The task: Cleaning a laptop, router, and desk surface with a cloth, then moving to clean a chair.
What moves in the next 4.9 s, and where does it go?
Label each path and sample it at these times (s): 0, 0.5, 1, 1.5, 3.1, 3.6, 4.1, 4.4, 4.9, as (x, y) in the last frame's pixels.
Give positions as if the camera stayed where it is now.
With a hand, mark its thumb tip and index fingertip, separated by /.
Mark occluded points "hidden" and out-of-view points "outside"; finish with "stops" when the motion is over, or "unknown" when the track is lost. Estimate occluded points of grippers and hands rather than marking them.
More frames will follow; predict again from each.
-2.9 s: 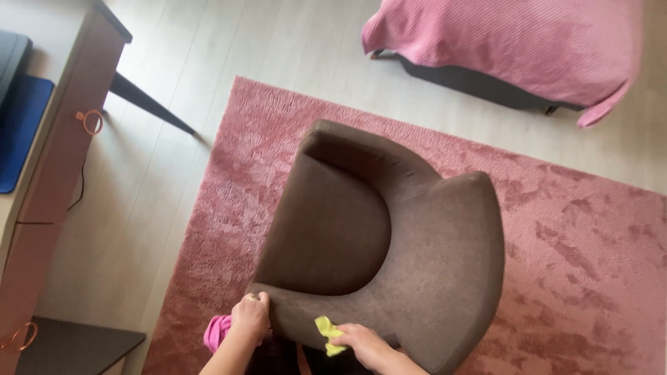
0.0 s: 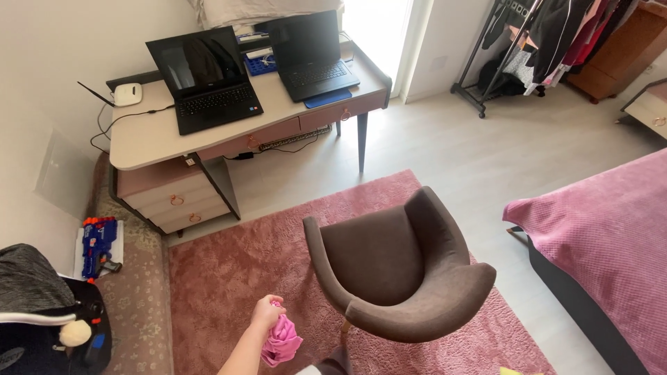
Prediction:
brown upholstered armchair: (396, 271) (396, 271) (396, 271) (397, 269) (376, 256) (374, 252) (373, 247) (375, 239) (381, 221)
pink cloth: (281, 341) (312, 326) (312, 333) (356, 354) (327, 312) (318, 320) (335, 307) (352, 292) (378, 275)
yellow cloth: hidden hidden (492, 299) (485, 294) (445, 298) (447, 288) (448, 278) (455, 256) (459, 219)
left hand: (283, 313)/(284, 303) (324, 306)/(321, 304) (313, 302)/(316, 311) (350, 306)/(352, 336) (322, 275)/(316, 290) (313, 276)/(302, 289) (322, 270)/(313, 283) (335, 259)/(323, 272) (356, 248)/(346, 262)

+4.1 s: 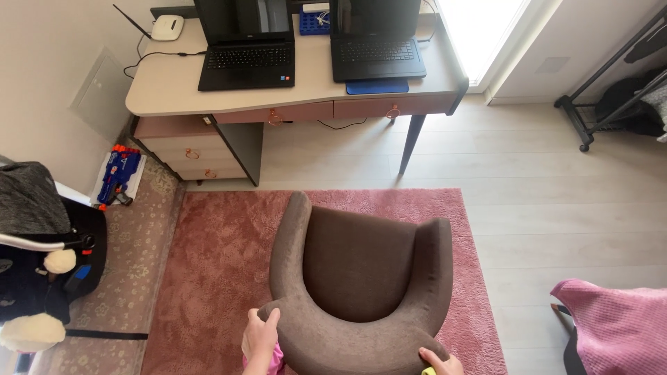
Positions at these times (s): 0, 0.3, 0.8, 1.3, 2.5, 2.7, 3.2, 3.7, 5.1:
brown upholstered armchair: (359, 290) (365, 280) (382, 257) (371, 249) (349, 221) (355, 216) (367, 205) (369, 188) (368, 184)
pink cloth: (273, 360) (301, 347) (344, 334) (318, 312) (277, 266) (289, 264) (315, 261) (321, 235) (317, 227)
yellow cloth: (428, 372) (450, 349) (476, 304) (457, 305) (406, 289) (419, 276) (442, 254) (448, 227) (441, 222)
left hand: (275, 310)/(264, 317) (296, 302)/(282, 306) (331, 291)/(317, 300) (311, 270)/(300, 275) (279, 221)/(273, 229) (289, 221)/(281, 227) (309, 219)/(301, 227) (314, 194)/(309, 204) (310, 190)/(308, 199)
right hand: (421, 351)/(424, 357) (441, 316)/(444, 316) (469, 269)/(479, 276) (451, 267)/(465, 277) (412, 254)/(429, 261) (422, 241)/(436, 247) (439, 221)/(453, 225) (444, 194)/(457, 200) (441, 190)/(453, 196)

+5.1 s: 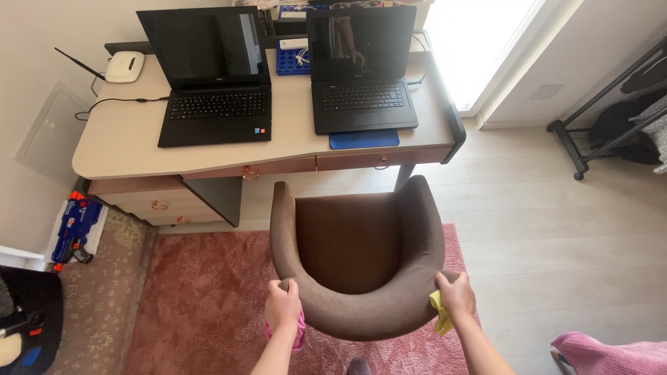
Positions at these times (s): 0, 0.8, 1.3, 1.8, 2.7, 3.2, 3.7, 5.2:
brown upholstered armchair: (356, 262) (350, 261) (346, 253) (346, 247) (347, 245) (347, 244) (344, 243) (350, 242)
pink cloth: (296, 329) (277, 325) (283, 321) (287, 314) (287, 311) (285, 313) (281, 313) outside
yellow cloth: (440, 311) (417, 323) (421, 305) (423, 296) (425, 295) (408, 303) (425, 299) (283, 294)
left hand: (288, 282)/(286, 288) (273, 277)/(269, 284) (278, 275)/(274, 283) (279, 267)/(275, 276) (285, 267)/(276, 274) (285, 267)/(275, 275) (287, 267)/(273, 275) (218, 357)/(218, 366)
right hand: (440, 274)/(453, 276) (421, 285)/(434, 289) (422, 269)/(436, 271) (423, 260)/(436, 262) (419, 259)/(435, 262) (413, 267)/(427, 282) (453, 272)/(433, 280) (293, 308)/(284, 294)

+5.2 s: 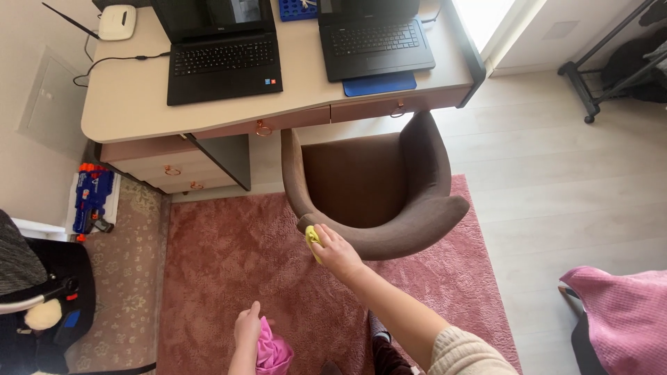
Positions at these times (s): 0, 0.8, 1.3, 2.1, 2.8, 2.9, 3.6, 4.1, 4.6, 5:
pink cloth: (272, 350) (263, 356) (247, 367) outside outside outside outside outside outside outside
yellow cloth: (313, 241) (369, 260) (468, 298) (343, 276) outside outside outside outside outside hidden
left hand: (256, 302)/(255, 311) (249, 319)/(255, 331) unknown
right hand: (323, 252)/(314, 240) (379, 266)/(367, 256) (475, 292)/(467, 292) (345, 285)/(346, 263) outside outside outside outside outside unknown

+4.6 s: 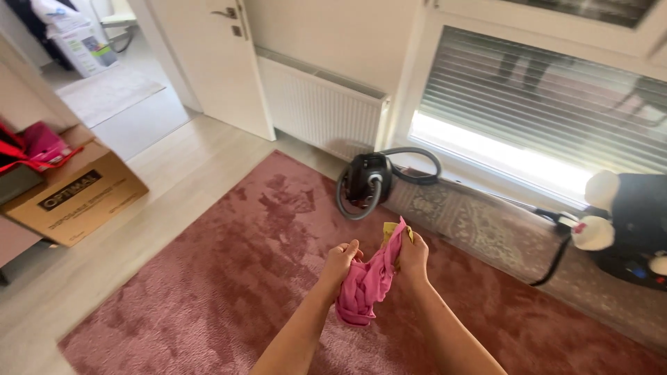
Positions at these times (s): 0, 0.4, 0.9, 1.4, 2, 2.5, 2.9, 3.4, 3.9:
pink cloth: (367, 281) (285, 280) (206, 254) (194, 185) (193, 147) (172, 122) (134, 105) (125, 94) (129, 60)
yellow cloth: (393, 232) (319, 212) (252, 226) (245, 186) (247, 148) (216, 119) (173, 103) (153, 89) (154, 56)
left hand: (357, 244)/(363, 258) (301, 279)/(298, 283) (193, 226)/(201, 226) (188, 168)/(195, 164) (197, 130)/(198, 133) (163, 112)/(171, 115) (126, 95)/(134, 101) (116, 84)/(128, 86) (117, 50)/(124, 53)
right hand: (404, 227)/(395, 233) (323, 211)/(313, 211) (249, 204)/(252, 214) (238, 167)/(241, 174) (242, 130)/(245, 138) (210, 106)/(213, 113) (165, 90)/(168, 97) (145, 76)/(149, 84) (147, 44)/(150, 51)

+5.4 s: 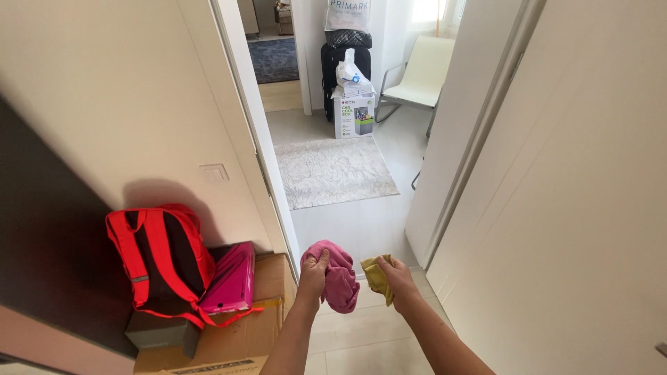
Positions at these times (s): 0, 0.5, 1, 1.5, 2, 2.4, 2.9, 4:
pink cloth: (333, 274) (328, 221) (350, 170) (357, 142) (337, 108) (323, 104) (304, 93) (303, 68)
yellow cloth: (377, 277) (362, 220) (377, 168) (382, 153) (359, 118) (344, 109) (322, 93) (318, 65)
left hand: (325, 248)/(344, 264) (322, 203)/(326, 212) (346, 154)/(350, 159) (349, 129)/(357, 134) (332, 97)/(337, 103) (318, 95)/(320, 99) (298, 85)/(297, 91) (297, 61)/(297, 67)
right hand: (378, 256)/(376, 261) (360, 203)/(358, 211) (376, 152)/(375, 159) (381, 140)/(380, 146) (358, 107)/(357, 113) (342, 99)/(341, 105) (320, 85)/(320, 90) (317, 57)/(317, 62)

